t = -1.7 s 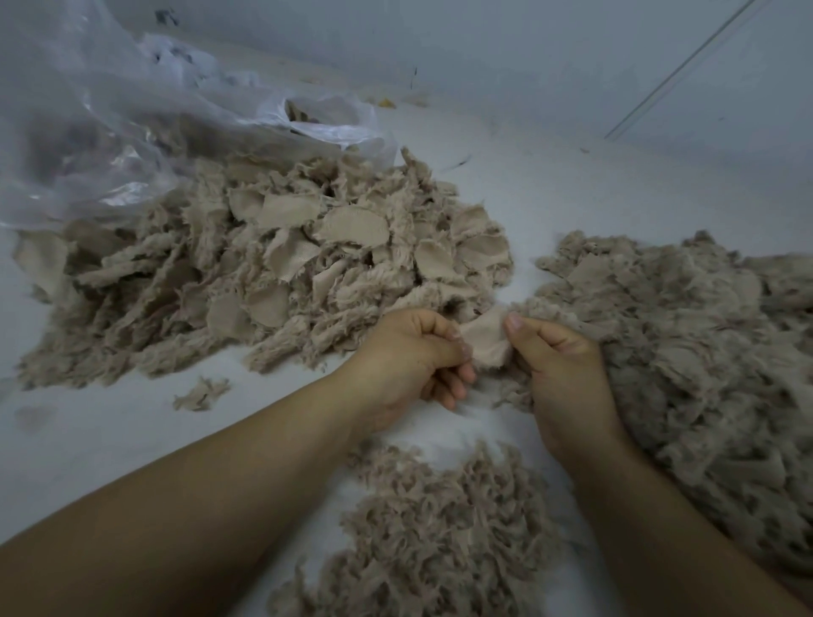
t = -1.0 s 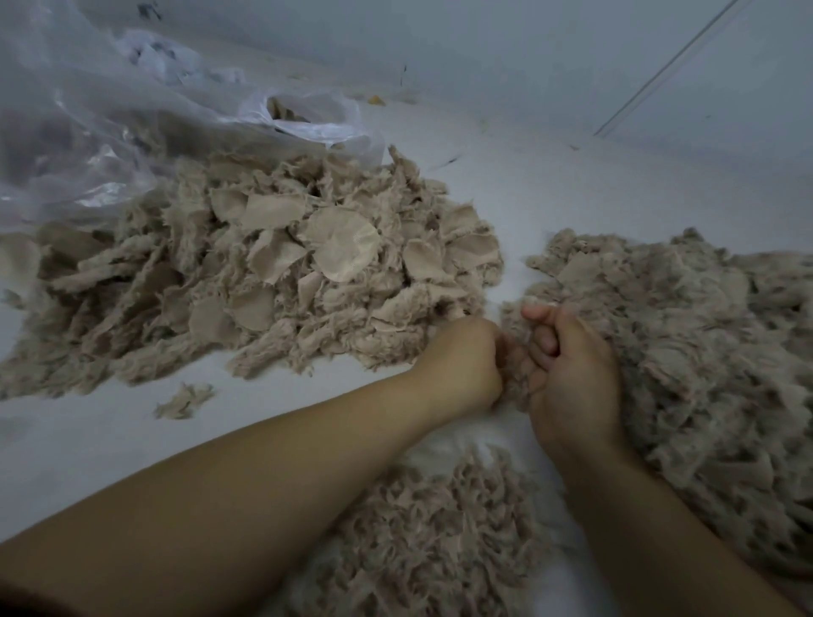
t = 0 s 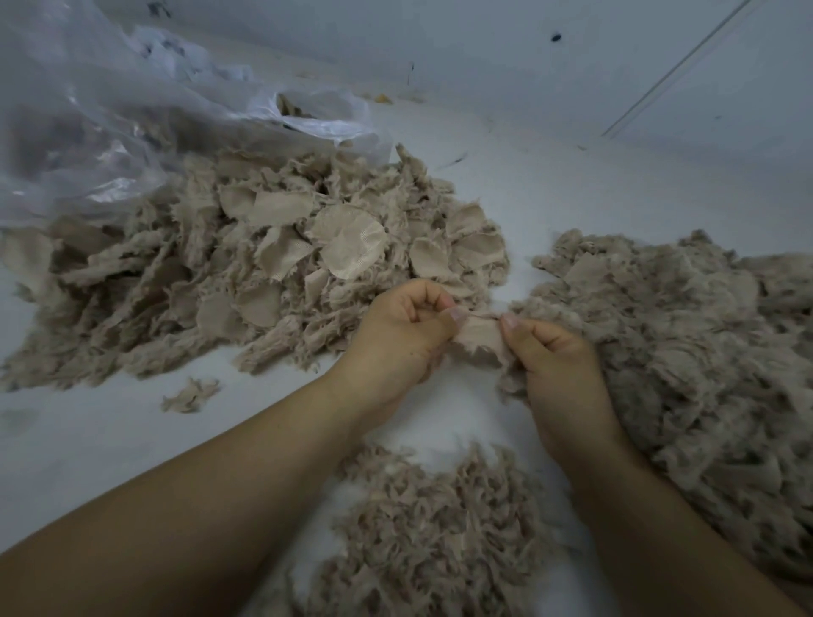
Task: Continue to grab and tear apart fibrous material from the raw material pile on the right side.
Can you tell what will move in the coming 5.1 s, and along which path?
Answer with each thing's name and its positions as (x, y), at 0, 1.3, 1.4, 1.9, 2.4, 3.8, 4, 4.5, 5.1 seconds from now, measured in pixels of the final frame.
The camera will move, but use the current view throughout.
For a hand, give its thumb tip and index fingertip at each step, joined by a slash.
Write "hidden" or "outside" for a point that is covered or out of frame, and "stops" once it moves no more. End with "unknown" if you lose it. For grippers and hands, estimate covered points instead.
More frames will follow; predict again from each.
round beige fiber scrap: (481, 336) (361, 248) stops
curled beige fiber scrap: hidden (497, 351) (488, 344) (320, 239) stops
flat beige fiber scrap: hidden hidden hidden hidden (510, 351) (474, 354) (472, 347) (472, 339) (478, 346)
left hand: (458, 314)/(450, 322) (489, 328)/(462, 368) (481, 333)/(464, 363) (493, 320)/(503, 309) (495, 346)/(501, 361) (474, 333)/(446, 336) (451, 332)/(454, 342) (458, 330)/(462, 352) (436, 297)/(444, 340)
right hand: (504, 313)/(490, 349) (505, 320)/(487, 347) (498, 325)/(491, 361) (550, 328)/(565, 359) (553, 311)/(539, 294) (484, 326)/(474, 355) (496, 322)/(477, 353) (488, 314)/(477, 357) (501, 319)/(477, 358)

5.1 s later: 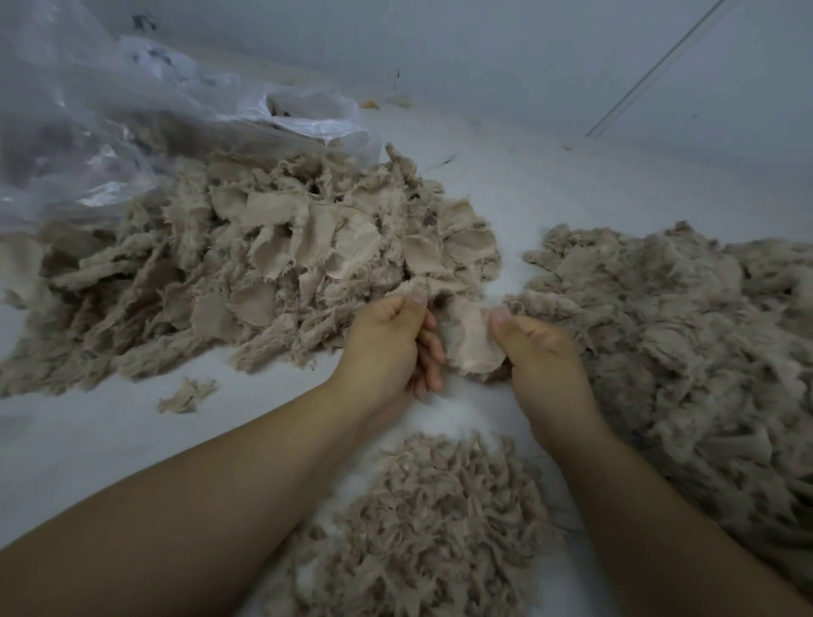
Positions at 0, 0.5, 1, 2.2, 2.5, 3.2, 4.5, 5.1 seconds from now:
flat beige fiber scrap: (473, 338) (342, 213) stops
frayed beige fiber scrap: hidden hidden hidden (456, 309) (444, 302) (431, 319) (429, 321) (422, 318)
left hand: (430, 289)/(439, 331) (439, 289)/(443, 283) (562, 334)/(587, 334) (450, 335)/(462, 312) (453, 307)/(448, 319) (431, 291)/(430, 289) (422, 315)/(428, 288) (430, 302)/(436, 321)
right hand: (494, 308)/(473, 348) (508, 299)/(482, 336) (595, 302)/(578, 294) (503, 314)/(503, 284) (463, 305)/(452, 322) (465, 342)/(458, 336) (450, 316)/(463, 353) (442, 309)/(444, 348)

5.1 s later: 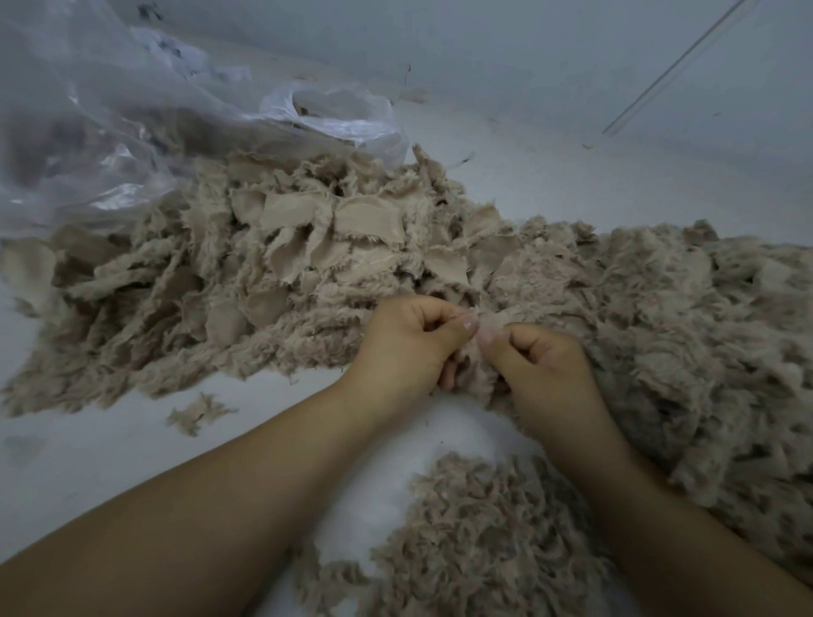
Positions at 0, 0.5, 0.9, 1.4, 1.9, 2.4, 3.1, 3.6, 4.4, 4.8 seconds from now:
frayed beige fiber scrap: (480, 346) (485, 334) (491, 329) (483, 323) (319, 196) stops
fuzzy beige fiber scrap: hidden hidden hidden hidden hidden (491, 352) (462, 285) (475, 341) stops
left hand: (467, 316)/(476, 338) (508, 379)/(452, 407) (473, 337)/(449, 362) (462, 314)/(453, 353) (464, 303)/(469, 289) (512, 369)/(515, 327) (452, 290)/(454, 292) (442, 325)/(460, 283) (452, 303)/(461, 298) (462, 313)/(460, 334)
right hand: (481, 325)/(480, 365) (513, 318)/(482, 343) (485, 323)/(486, 367) (504, 317)/(470, 344) (535, 307)/(505, 348) (533, 310)/(490, 322) (508, 314)/(482, 322) (498, 323)/(483, 333) (477, 344)/(474, 339) (490, 323)/(477, 347)

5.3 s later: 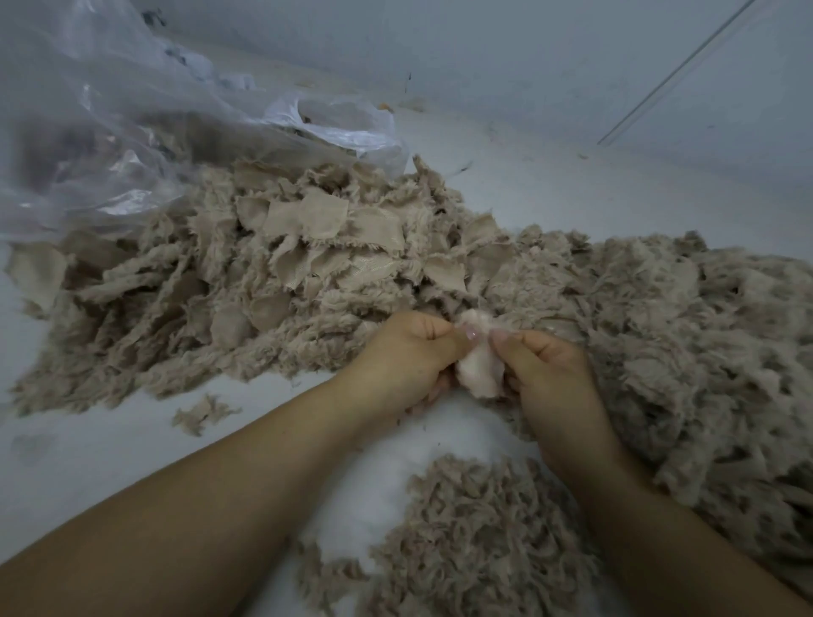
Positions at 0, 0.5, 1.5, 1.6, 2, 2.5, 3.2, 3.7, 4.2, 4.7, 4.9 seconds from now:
fuzzy beige fiber scrap: (480, 356) (325, 261) stops
ragged beige fiber scrap: hidden hidden (474, 328) (491, 329) (462, 343) (465, 316) (319, 211) stops
left hand: (463, 312)/(455, 363) (477, 351)/(479, 334) (448, 314)/(455, 328) (462, 323)/(466, 337) (468, 327)/(456, 334) (444, 291)/(451, 328) (475, 322)/(479, 345) (464, 305)/(458, 351) (461, 372)/(465, 338) (473, 353)/(455, 372) (491, 371)/(478, 379)
right hand: (494, 327)/(473, 350) (517, 329)/(491, 343) (504, 318)/(476, 329) (510, 302)/(473, 344) (464, 350)/(460, 355) (499, 326)/(484, 341) (509, 326)/(493, 315) (476, 335)/(482, 358) (492, 332)/(484, 341) (498, 328)/(492, 349) (497, 326)/(490, 352)

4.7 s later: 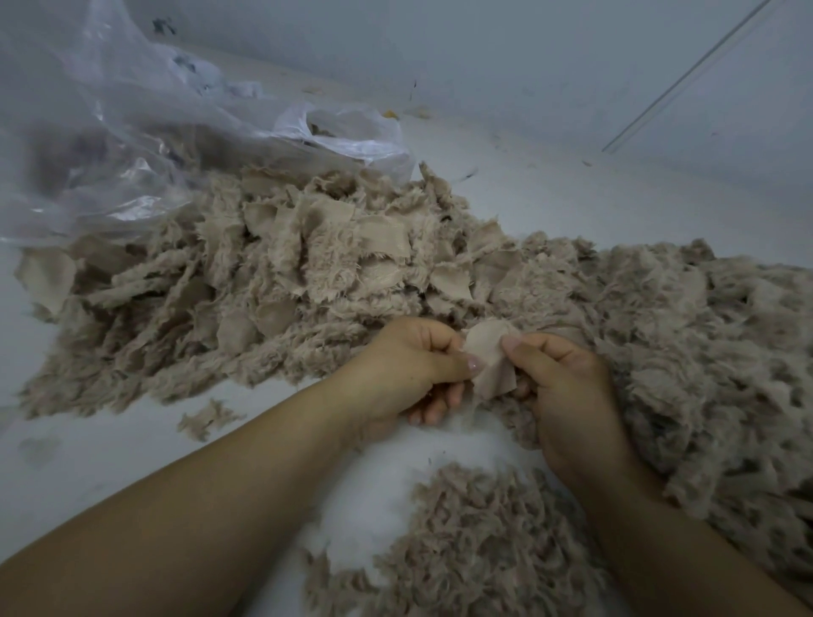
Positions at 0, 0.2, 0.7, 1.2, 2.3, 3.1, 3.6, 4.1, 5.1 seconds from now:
smooth beige fiber scrap: (490, 357) (486, 347) (492, 359) (483, 353) (314, 214) stops
thin beige fiber scrap: hidden hidden hidden hidden (493, 342) (476, 355) (480, 376) (476, 356) (426, 285)
left hand: (478, 361)/(461, 380) (497, 380)/(484, 387) (501, 400)/(454, 405) (477, 333)/(454, 374) (484, 338)/(481, 350) (479, 339)/(473, 334) (464, 323)/(487, 308) (460, 311)/(461, 334) (484, 335)/(495, 333)
right hand: (504, 336)/(498, 357) (503, 333)/(496, 360) (502, 336)/(498, 363) (502, 336)/(493, 353) (507, 330)/(488, 329) (488, 340)/(483, 360) (492, 353)/(480, 367) (489, 334)/(476, 361) (502, 340)/(491, 317)

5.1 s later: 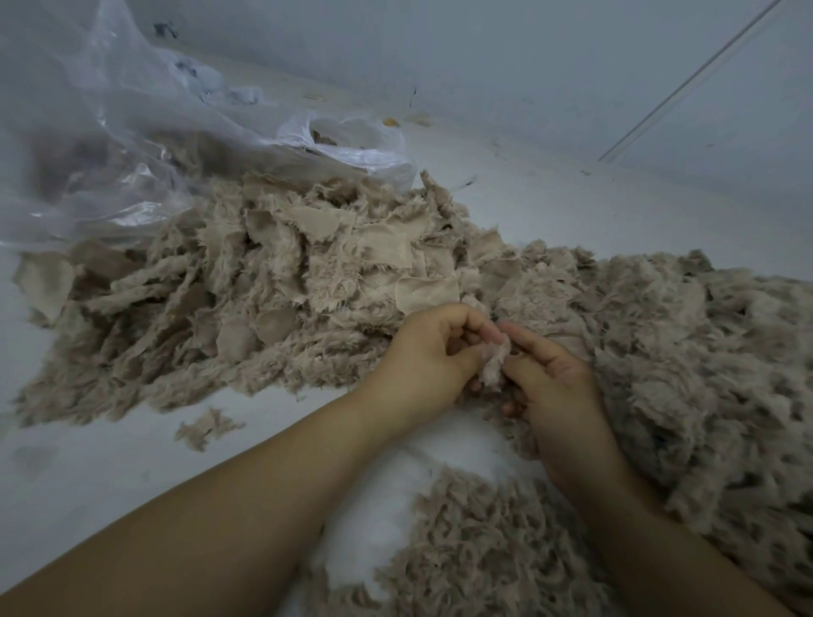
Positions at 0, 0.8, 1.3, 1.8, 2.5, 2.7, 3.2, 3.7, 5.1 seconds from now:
small beige fiber scrap: (494, 363) (488, 359) (489, 357) (490, 368) (409, 322) hidden hidden hidden hidden
pile of flattened beige scraps: (276, 295) (276, 295) (276, 295) (276, 295) (255, 274) (252, 276) (269, 245) (252, 224) (246, 271)
left hand: (485, 344)/(496, 343) (462, 326)/(462, 304) (490, 362)/(475, 290) (458, 332)/(482, 325) (359, 329)/(358, 324) (442, 351)/(452, 326) (402, 326)/(412, 311) (380, 311)/(395, 299) (496, 355)/(488, 372)
right hand: (502, 349)/(492, 326) (506, 344)/(477, 357) (496, 352)/(483, 370) (509, 339)/(477, 355) (495, 352)/(477, 363) (492, 349)/(475, 359) (492, 357)/(478, 366) (489, 358)/(475, 366) (526, 341)/(499, 337)

